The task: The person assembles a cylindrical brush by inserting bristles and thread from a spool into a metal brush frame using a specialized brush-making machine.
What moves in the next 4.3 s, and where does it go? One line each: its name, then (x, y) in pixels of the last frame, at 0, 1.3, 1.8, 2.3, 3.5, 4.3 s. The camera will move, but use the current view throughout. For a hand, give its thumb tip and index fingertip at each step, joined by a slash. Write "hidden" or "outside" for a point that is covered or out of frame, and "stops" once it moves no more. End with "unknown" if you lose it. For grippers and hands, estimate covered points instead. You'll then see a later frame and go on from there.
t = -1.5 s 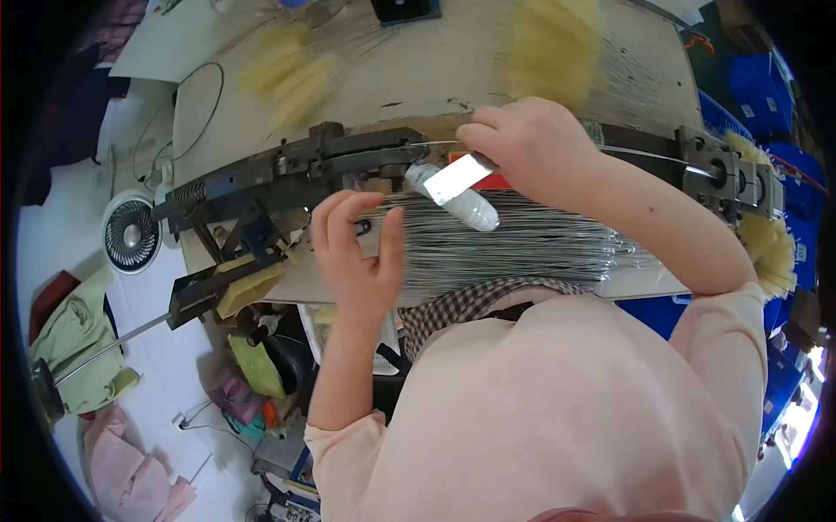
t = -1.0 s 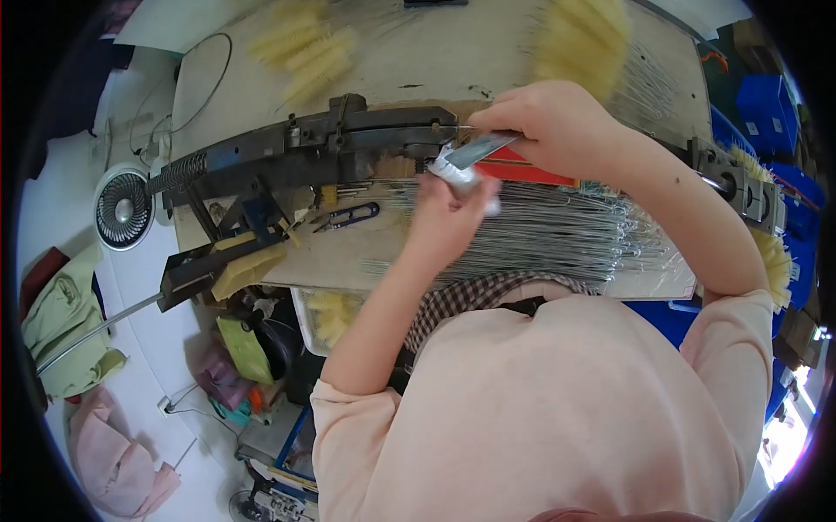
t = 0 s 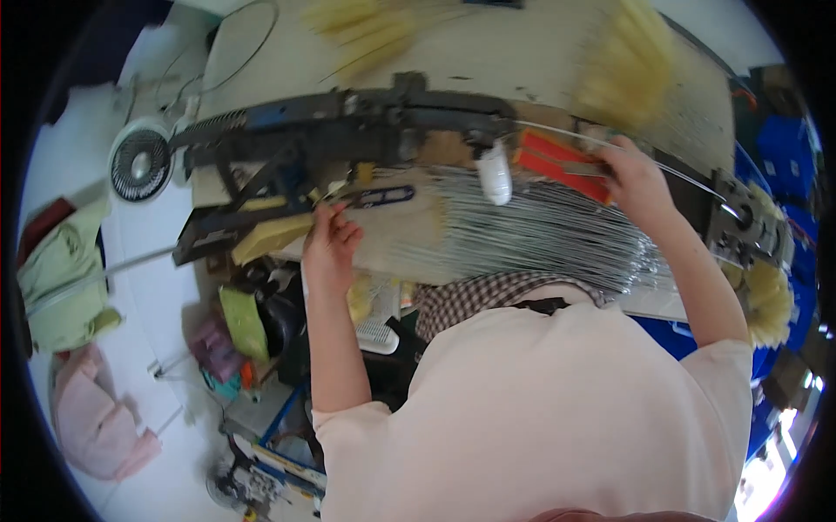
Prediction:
flat metal scraper blade: (587, 168) (666, 103) (615, 112) (621, 152) (621, 192) hidden
red tray with yellow rim: (564, 166) (613, 77) (596, 142) (599, 134) (600, 136) (592, 131)
bunch of yellow bristles: (321, 197) (557, 129) (546, 145) (548, 143) (547, 142) (548, 136)
left hand: (318, 207)/(339, 205) (555, 148)/(569, 162) (536, 128)/(566, 155) (481, 107)/(560, 123) (474, 113)/(562, 123) (473, 111)/(553, 120)
right hand: (610, 174)/(598, 155) (652, 118)/(639, 98) (612, 128)/(601, 130) (642, 176)/(632, 155) (656, 209)/(644, 170) (613, 180)/(600, 162)

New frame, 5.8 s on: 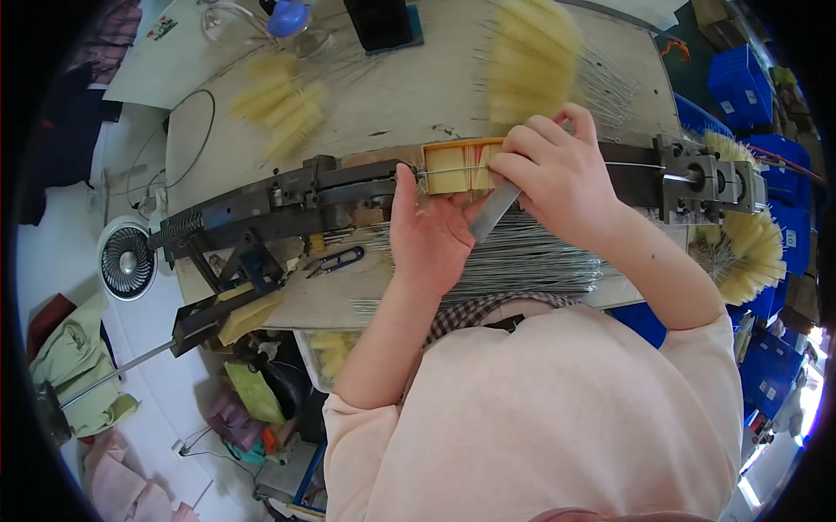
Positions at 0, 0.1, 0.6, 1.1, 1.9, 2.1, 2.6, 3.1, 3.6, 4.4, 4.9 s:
flat metal scraper blade: (495, 209) (496, 215) (540, 212) (490, 187) (489, 160) (518, 161) (502, 167) (466, 190) (485, 151) (473, 162) (508, 135)
bunch of yellow bristles: (460, 170) (457, 169) (480, 168) (472, 167) (479, 170) (487, 169) (482, 169) (468, 169) (489, 171) (478, 172) (487, 169)
left hand: (394, 163)/(466, 144) (391, 167)/(461, 147) (415, 164)/(467, 151) (402, 165)/(463, 151) (394, 162)/(462, 150) (428, 166)/(468, 155) (422, 165)/(464, 152) (389, 169)/(464, 153) (391, 165)/(465, 153) stops
right hand: (518, 181)/(510, 169) (513, 185)/(506, 171) (589, 200)/(574, 183) (540, 188)/(524, 180) (544, 164)/(533, 153) (570, 167)/(560, 158) (561, 170)/(540, 157) (524, 192)/(509, 188) (545, 161)/(537, 153) (521, 166)/(513, 156) (557, 153)/(551, 137)

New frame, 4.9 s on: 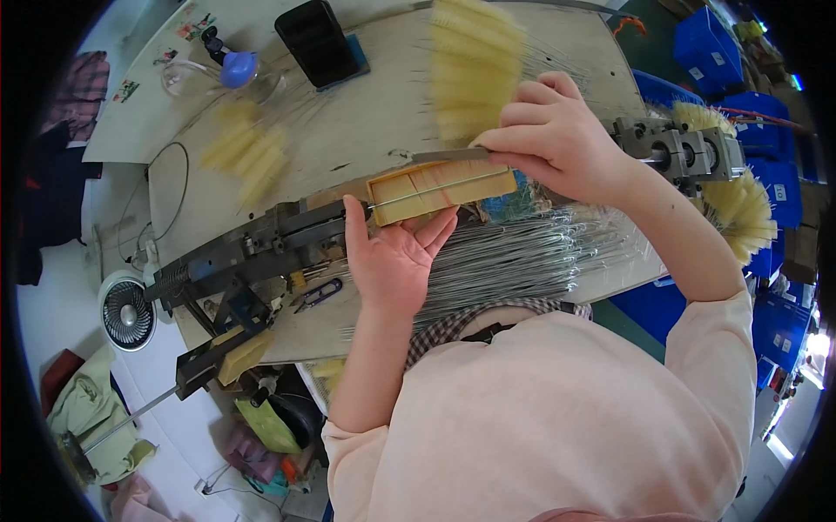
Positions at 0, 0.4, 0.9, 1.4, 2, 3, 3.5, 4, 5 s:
flat metal scraper blade: (451, 155) (549, 165) (492, 168) (617, 99) (617, 113) (491, 170) (519, 181) (588, 231) (421, 230)
red tray with yellow rim: (441, 187) (441, 184) (439, 185) (443, 185) (441, 185) (439, 184) (460, 207) stops
white-wrapped clamp handle: hidden hidden hidden hidden hidden hidden (374, 243) (374, 243) (424, 234)
bunch of yellow bristles: (441, 189) (444, 186) (442, 188) (450, 187) (451, 189) (437, 190) (474, 185) stops
left hand: (342, 200)/(414, 176) (346, 202)/(413, 179) (349, 203)/(413, 178) (347, 203)/(415, 180) (341, 202)/(406, 179) (355, 196)/(417, 178) (403, 201)/(433, 190) (285, 364)/(287, 347) (326, 300)/(343, 281)
right hand: (502, 163)/(494, 149) (538, 168)/(533, 156) (545, 236)/(511, 183) (628, 138)/(631, 115) (632, 146)/(627, 124) (533, 228)/(507, 179) (547, 224)/(550, 175) (581, 239)/(579, 222) (438, 237)/(439, 245)

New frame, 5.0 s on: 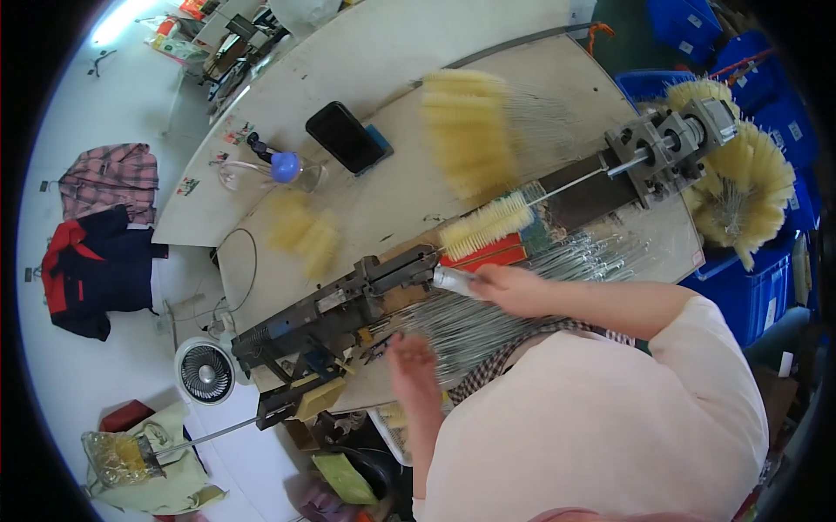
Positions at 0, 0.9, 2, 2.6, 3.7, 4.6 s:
flat metal scraper blade: (456, 279) (561, 192) (617, 91) (586, 192) (442, 283) (517, 237)
white-wrapped clamp handle: (453, 281) (421, 287) (421, 287) hidden (419, 291) (418, 301)
folded metal brush wire: hidden hidden (562, 180) (529, 232) (529, 200) (487, 223)
left hand: (387, 351)/(401, 333) (433, 329)/(451, 321) (517, 220)/(506, 220) (465, 279)/(461, 276) (463, 285)/(429, 270) (340, 369)/(363, 362)
right hand: (470, 282)/(475, 289) (578, 183)/(563, 179) (643, 97)/(625, 74) (597, 191)/(586, 187) (454, 257)/(427, 251) (524, 227)/(484, 222)

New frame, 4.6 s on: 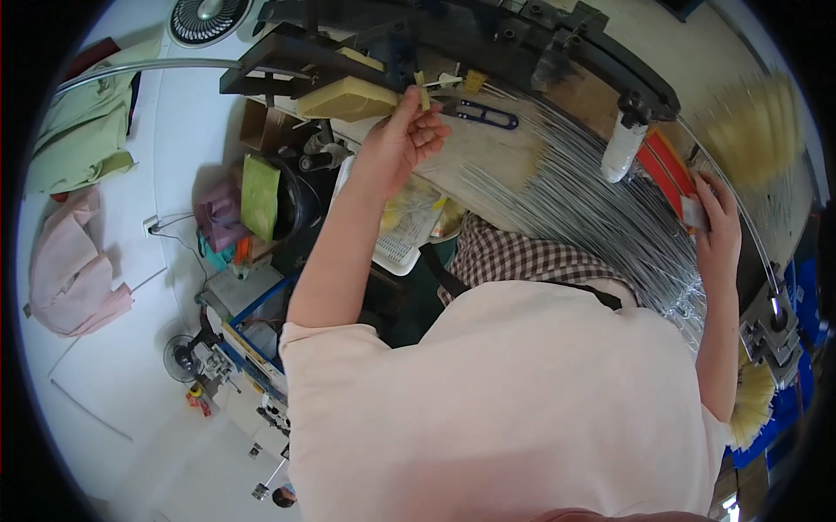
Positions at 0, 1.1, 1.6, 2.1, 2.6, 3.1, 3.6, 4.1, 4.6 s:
flat metal scraper blade: (694, 213) hidden hidden hidden (727, 199) (743, 180) (770, 233) (710, 146) (718, 186)
red tray with yellow rim: (667, 174) (782, 140) (740, 116) (759, 120) (656, 158) (660, 166) (656, 159) (654, 154) (655, 152)
bunch of yellow bristles: (422, 91) (731, 283) (753, 291) (753, 271) (686, 146) (680, 160) (683, 157) (688, 151) (698, 165)
left hand: (410, 90)/(437, 107) (720, 289)/(703, 297) (746, 295)/(729, 307) (747, 279)/(733, 290) (680, 157)/(680, 176) (688, 146)/(680, 187) (643, 91)/(691, 147) (649, 92)/(701, 154) (656, 96)/(693, 145)

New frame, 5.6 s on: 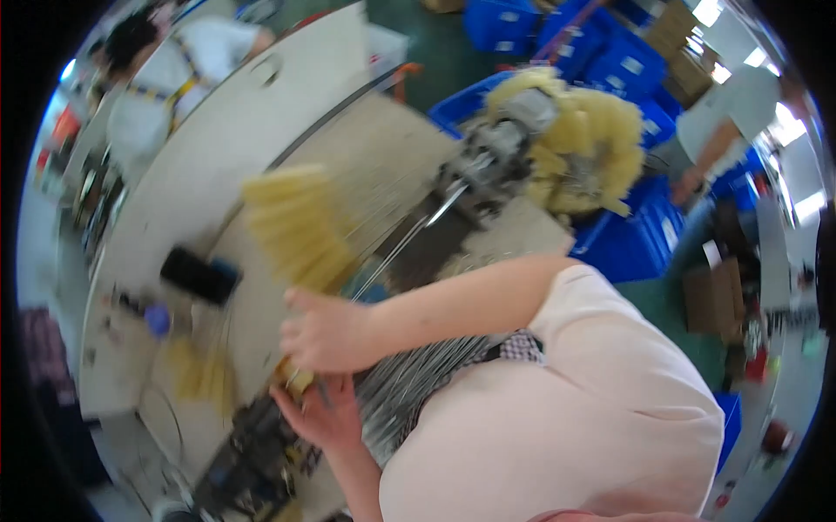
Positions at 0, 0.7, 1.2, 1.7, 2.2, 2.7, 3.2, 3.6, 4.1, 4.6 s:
flat metal scraper blade: (323, 390) (329, 362) (326, 334) (316, 346) (338, 321) (316, 367) (312, 325) (350, 342) (328, 326) (335, 302)
red tray with yellow rim: (295, 376) (323, 336) (322, 339) (325, 339) (327, 336) (317, 343) (328, 336) stops
bunch of yellow bristles: (300, 378) (320, 346) (322, 346) (323, 348) (328, 340) (315, 349) (331, 339) stops
left hand: (276, 389)/(298, 351) (279, 384)/(314, 334) (275, 382)/(311, 334) (277, 380)/(312, 333) (276, 382)/(310, 334) (274, 383)/(314, 331) (273, 384)/(312, 333) stops
right hand: (322, 360)/(321, 357) (356, 331)/(339, 336) (359, 304)/(345, 311) (348, 319)/(335, 321) (366, 296)/(347, 304) (345, 333)/(328, 338) (343, 301)/(331, 301) (384, 310)/(365, 317) (342, 310)/(331, 305) (400, 315)/(346, 303)

